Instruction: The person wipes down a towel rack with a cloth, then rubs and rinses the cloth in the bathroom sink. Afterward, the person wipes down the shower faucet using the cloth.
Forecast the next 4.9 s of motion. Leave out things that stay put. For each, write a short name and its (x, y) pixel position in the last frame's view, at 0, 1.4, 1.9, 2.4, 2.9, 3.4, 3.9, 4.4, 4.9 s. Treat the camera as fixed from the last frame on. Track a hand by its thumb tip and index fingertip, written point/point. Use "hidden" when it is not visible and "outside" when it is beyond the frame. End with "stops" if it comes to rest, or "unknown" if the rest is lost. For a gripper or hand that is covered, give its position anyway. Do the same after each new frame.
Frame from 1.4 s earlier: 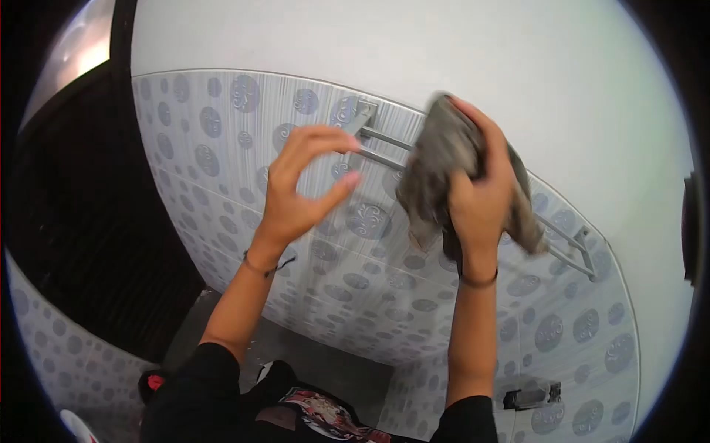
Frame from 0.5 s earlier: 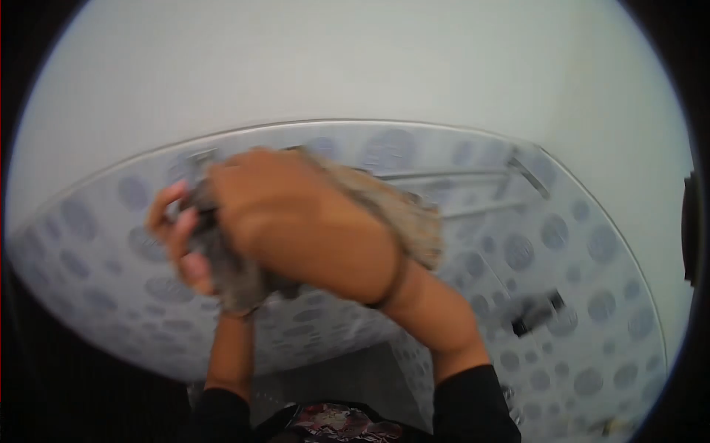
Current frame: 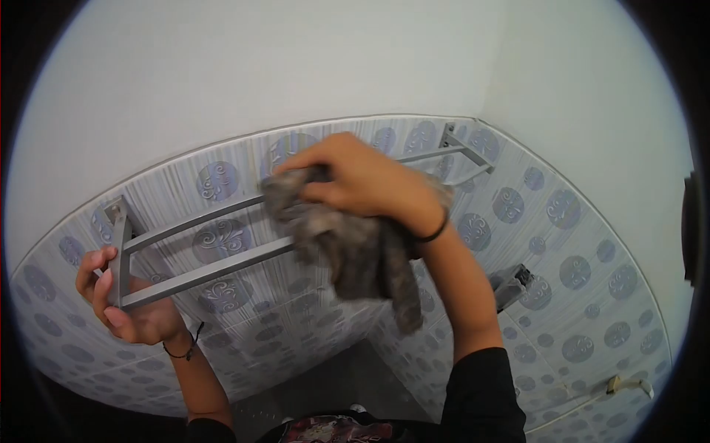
gray-brown cloth: (349, 238) (384, 247) (478, 166) (483, 196) (334, 236) (138, 322) (124, 335) (134, 333) (149, 334)
left hand: (108, 313)/(102, 270) (108, 311)/(102, 262) (109, 316)/(114, 262) (112, 313)/(115, 264) (109, 312)/(106, 264) (114, 350)/(86, 289) (74, 273)/(59, 259) (96, 278)/(96, 248) (104, 268)/(102, 244)
right hand: (307, 190)/(280, 170) (384, 186)/(390, 189) (467, 122)/(471, 120) (506, 171)/(504, 168) (367, 230)/(350, 194) (148, 296)/(110, 285) (166, 283)/(140, 245) (183, 276)/(183, 263) (178, 288)/(182, 271)

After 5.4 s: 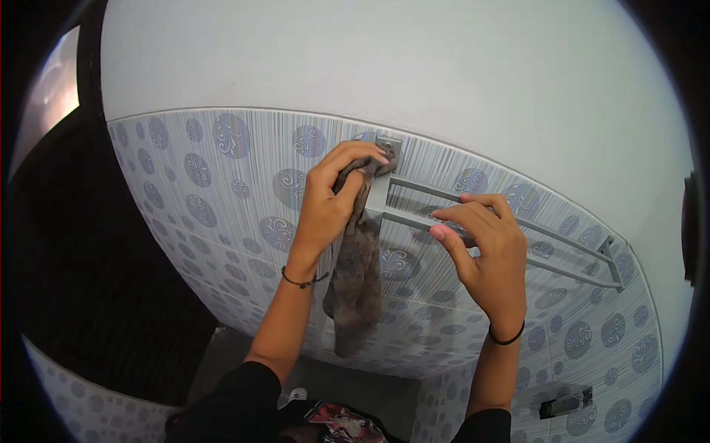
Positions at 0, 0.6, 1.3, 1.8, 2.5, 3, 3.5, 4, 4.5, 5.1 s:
gray-brown cloth: (357, 246) (353, 235) (374, 263) (373, 283) (486, 270) (540, 301) (595, 326) outside (547, 420) outside
left hand: (353, 174)/(375, 163) (359, 185)/(378, 184) (367, 218)/(370, 205) (341, 254)/(338, 234) (361, 206)/(358, 182) (355, 207)/(369, 193) (368, 199)/(377, 178) (503, 388)/(511, 379) (538, 416)/(546, 407) outside
right hand: (440, 229)/(446, 219) (442, 229)/(454, 215) (440, 232)/(452, 221) (445, 253)/(471, 233) (436, 225)/(446, 198) (563, 280)/(578, 263) (602, 332)/(605, 328) outside (541, 425)/(549, 421) outside

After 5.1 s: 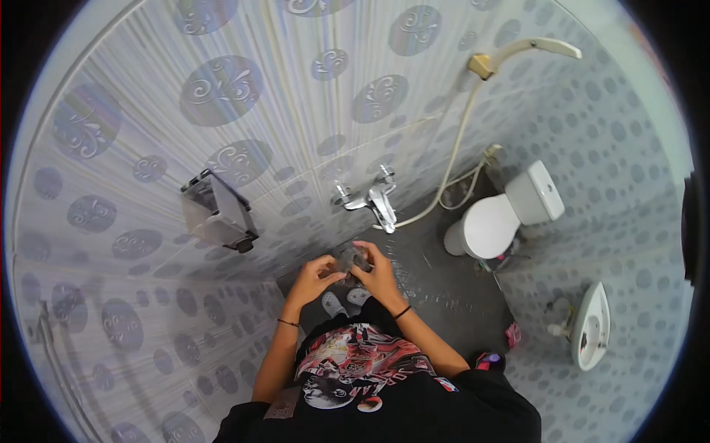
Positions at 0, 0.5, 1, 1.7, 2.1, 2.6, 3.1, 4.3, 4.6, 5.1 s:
gray-brown cloth: (352, 262) (437, 278) (512, 286) (545, 322) (563, 320) (595, 341) (593, 327) (585, 335) (585, 337) (587, 341)
left hand: (340, 277)/(335, 269) (421, 278)/(422, 268) (492, 288)/(498, 275) (547, 314)/(549, 305) (565, 307)/(566, 306) (519, 242)/(515, 243) (518, 268)/(515, 268) (578, 339)/(588, 328) (578, 340)/(589, 331) (587, 342)/(591, 340)
right hand: (354, 265)/(357, 250) (457, 280)/(466, 275) (527, 306)/(531, 292) (543, 333)/(543, 322) (561, 330)/(566, 320) (597, 352)/(600, 345) (592, 333)/(595, 334) (604, 340)/(606, 341) (603, 347)/(604, 343) (591, 348)/(591, 347)

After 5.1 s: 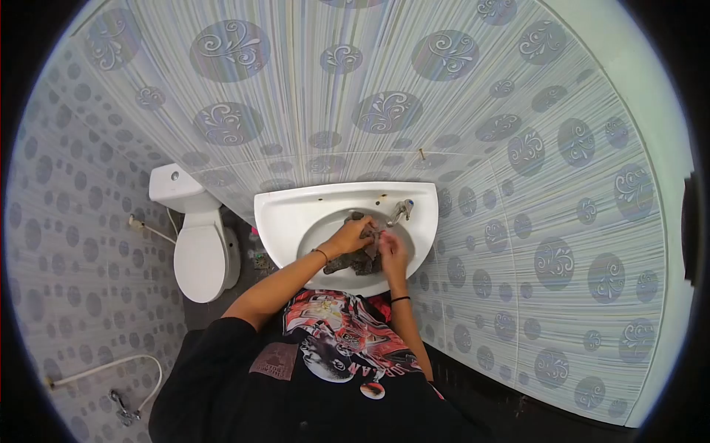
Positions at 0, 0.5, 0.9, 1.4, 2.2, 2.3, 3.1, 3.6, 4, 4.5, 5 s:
gray-brown cloth: (366, 241) (365, 243) (373, 246) (365, 246) (360, 244) (362, 245) (374, 242) (380, 236) stops
left hand: (369, 241)/(373, 227) (352, 264)/(359, 223) (364, 235)/(364, 225) (357, 243)/(351, 224) (354, 224)/(357, 217) (349, 222)/(354, 217) (363, 266)/(357, 240) (373, 248)/(364, 228) (376, 243)/(371, 226) (376, 249)/(375, 225) (374, 250)/(377, 218)
right hand: (386, 238)/(387, 233) (380, 231)/(382, 232) (395, 237)/(389, 235) (384, 234)/(389, 228) (381, 237)/(385, 232) (386, 236)/(386, 232) (387, 232)/(379, 226) (378, 228)/(379, 224) (384, 223)/(377, 229) (387, 227)/(383, 223) (386, 221)/(376, 217)

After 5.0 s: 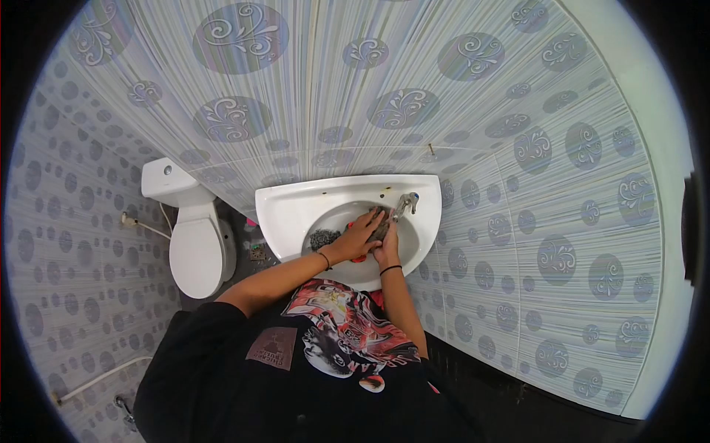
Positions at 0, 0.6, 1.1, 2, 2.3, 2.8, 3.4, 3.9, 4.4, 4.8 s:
gray-brown cloth: (379, 226) (373, 231) (379, 235) (372, 237) (373, 239) (364, 245) stops
gray mesh scrubber: (323, 238) (323, 238) (323, 238) (344, 260) (347, 256) (358, 263) (337, 253) (342, 240) (395, 227) (422, 210)
red scrub brush: (356, 250) (356, 250) (356, 250) (356, 250) (356, 250) (356, 250) (356, 250) (356, 250) (354, 263) (350, 264)
left hand: (379, 244)/(383, 212) (377, 236)/(382, 214) (359, 258)/(364, 220) (335, 255)/(337, 242) (333, 261)/(334, 248) (354, 264)/(351, 251) (320, 281)/(312, 240) (321, 267)/(320, 242) (334, 251)/(343, 238) (331, 254)/(343, 233)
right hand: (390, 213)/(380, 209) (387, 210)/(378, 213) (388, 229)/(393, 219) (376, 238)/(388, 220) (375, 240)/(382, 219) (351, 281)/(362, 239) (363, 245)/(365, 219) (358, 232)/(368, 219) (410, 239)/(415, 237) (434, 216)/(444, 208)

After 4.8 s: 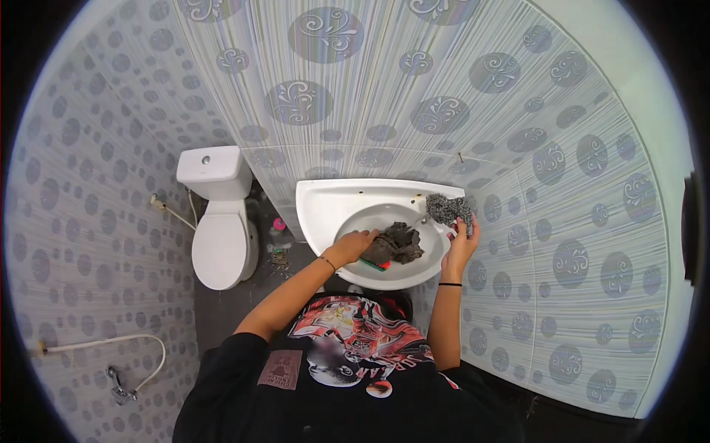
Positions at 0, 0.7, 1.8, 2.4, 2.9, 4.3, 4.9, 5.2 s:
gray mesh scrubber: (450, 210) (395, 212) (322, 192) stops
red scrub brush: (377, 262) (374, 261) (320, 214) stops
left hand: (360, 251)/(374, 232) (367, 268)/(368, 236) (320, 227)/(295, 199) (315, 226)/(292, 202) (300, 220)/(295, 215) (390, 248)/(381, 241) (388, 243)/(380, 237) (395, 247)/(396, 219)
right hand: (460, 218)/(469, 213) (409, 217)/(416, 204) (331, 197)/(337, 174) (348, 241)/(343, 240) (357, 239)/(356, 230) (402, 231)/(407, 222) (412, 234)/(411, 228) (409, 240)/(411, 225)

